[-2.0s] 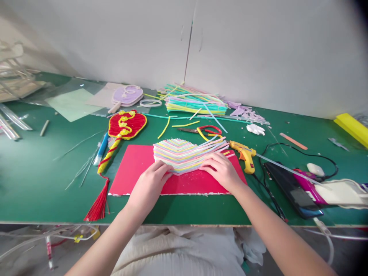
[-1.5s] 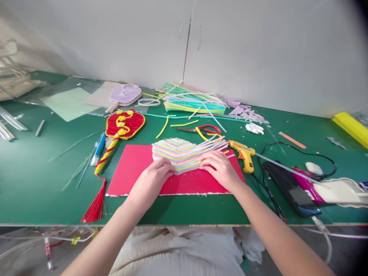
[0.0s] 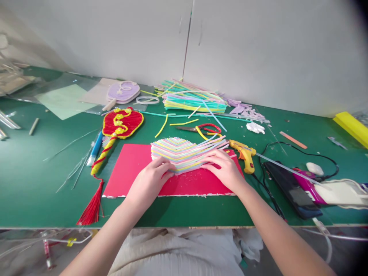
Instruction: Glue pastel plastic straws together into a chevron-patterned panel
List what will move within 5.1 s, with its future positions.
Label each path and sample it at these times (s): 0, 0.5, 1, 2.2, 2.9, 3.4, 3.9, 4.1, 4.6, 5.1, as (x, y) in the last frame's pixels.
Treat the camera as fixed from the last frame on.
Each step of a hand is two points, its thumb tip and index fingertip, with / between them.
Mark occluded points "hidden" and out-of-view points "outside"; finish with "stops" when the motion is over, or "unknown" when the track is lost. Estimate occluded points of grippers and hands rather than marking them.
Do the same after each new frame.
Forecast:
pastel chevron straw panel: (180, 155) (180, 154) (180, 154) (180, 154) (180, 155) (180, 155) (181, 156) (181, 158) (181, 160) (186, 163)
left hand: (171, 171)/(175, 172) (175, 170)/(180, 172) (173, 172)/(177, 171) (173, 170)/(176, 173) (172, 170)/(176, 173) (163, 163)/(166, 165) (154, 154)/(157, 153) (148, 149)/(150, 148) (161, 141)/(153, 146) (172, 160)/(168, 150)
right hand: (203, 164)/(200, 163) (203, 165)/(201, 164) (203, 164)/(201, 164) (203, 164)/(201, 165) (204, 164)/(202, 164) (214, 156)/(213, 157) (220, 152)/(218, 158) (215, 158)/(215, 162) (221, 159)/(220, 160) (228, 156)/(223, 158)

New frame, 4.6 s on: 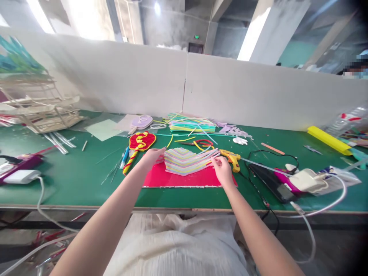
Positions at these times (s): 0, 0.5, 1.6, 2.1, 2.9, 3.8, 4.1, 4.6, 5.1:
pastel chevron straw panel: (185, 161) (189, 163) (183, 158) (184, 164) (178, 146) (189, 157) stops
left hand: (171, 148)/(166, 152) (179, 157)/(176, 154) (169, 159)/(170, 156) (178, 164)/(180, 162) (175, 152)/(175, 151) (189, 150)/(188, 149) (189, 151)/(188, 149) (188, 150)/(189, 144) (188, 152)/(191, 144)
right hand: (212, 158)/(213, 162) (217, 156)/(216, 160) (196, 149)/(195, 147) (188, 150)/(188, 144) (191, 150)/(192, 147) (205, 148)/(204, 147) (203, 146)/(202, 145) (200, 152)/(202, 135) (203, 147)/(204, 136)

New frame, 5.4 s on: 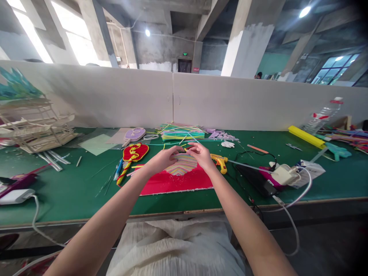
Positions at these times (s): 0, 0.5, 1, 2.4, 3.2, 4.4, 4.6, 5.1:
yellow hot glue gun: (221, 161) (221, 161) (218, 159) (209, 153) (202, 153) (203, 153) stops
right hand: (187, 151)/(187, 144) (217, 152)/(220, 159) (219, 160)/(223, 161) (206, 162)/(213, 156) (203, 163)/(207, 158) (205, 163)/(207, 159) (206, 163)/(208, 159) (208, 163)/(210, 160)

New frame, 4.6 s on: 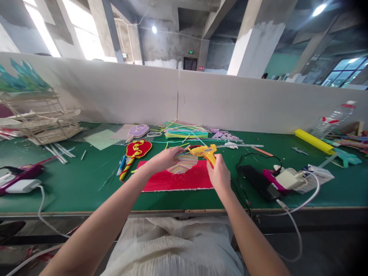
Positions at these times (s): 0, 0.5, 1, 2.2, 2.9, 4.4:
yellow hot glue gun: (207, 153) (209, 153) (211, 153) (214, 154) (216, 153) (226, 165)
right hand: (209, 162)/(211, 159) (211, 163)/(213, 159) (214, 163)/(215, 159) (217, 164)/(218, 161) (219, 164)/(221, 161) (196, 150)/(191, 146)

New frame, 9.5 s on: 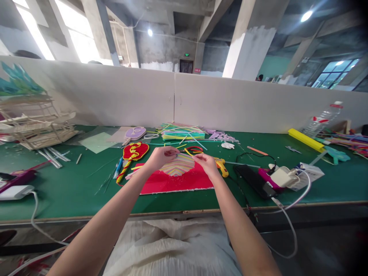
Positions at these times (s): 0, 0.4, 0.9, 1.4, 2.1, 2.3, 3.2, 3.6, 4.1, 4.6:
pastel chevron straw panel: (178, 165) (177, 164) (176, 164) (177, 165) (177, 165) (176, 159) (180, 135) (181, 164) (177, 173) (180, 173)
left hand: (178, 156)/(179, 154) (178, 156)/(178, 153) (176, 150)/(175, 152) (178, 155)/(179, 155) (177, 155)/(179, 155) (175, 147)/(177, 146) (166, 134)/(169, 134) (164, 174)/(165, 170) (159, 172)/(156, 160) (171, 179)/(172, 169)
right hand: (193, 157)/(193, 157) (193, 158)/(193, 158) (193, 158)/(193, 158) (193, 158)/(193, 157) (193, 158)/(192, 158) (197, 155)/(196, 151) (187, 127)/(189, 129) (179, 154)/(180, 153) (189, 164)/(186, 157) (189, 177)/(187, 164)

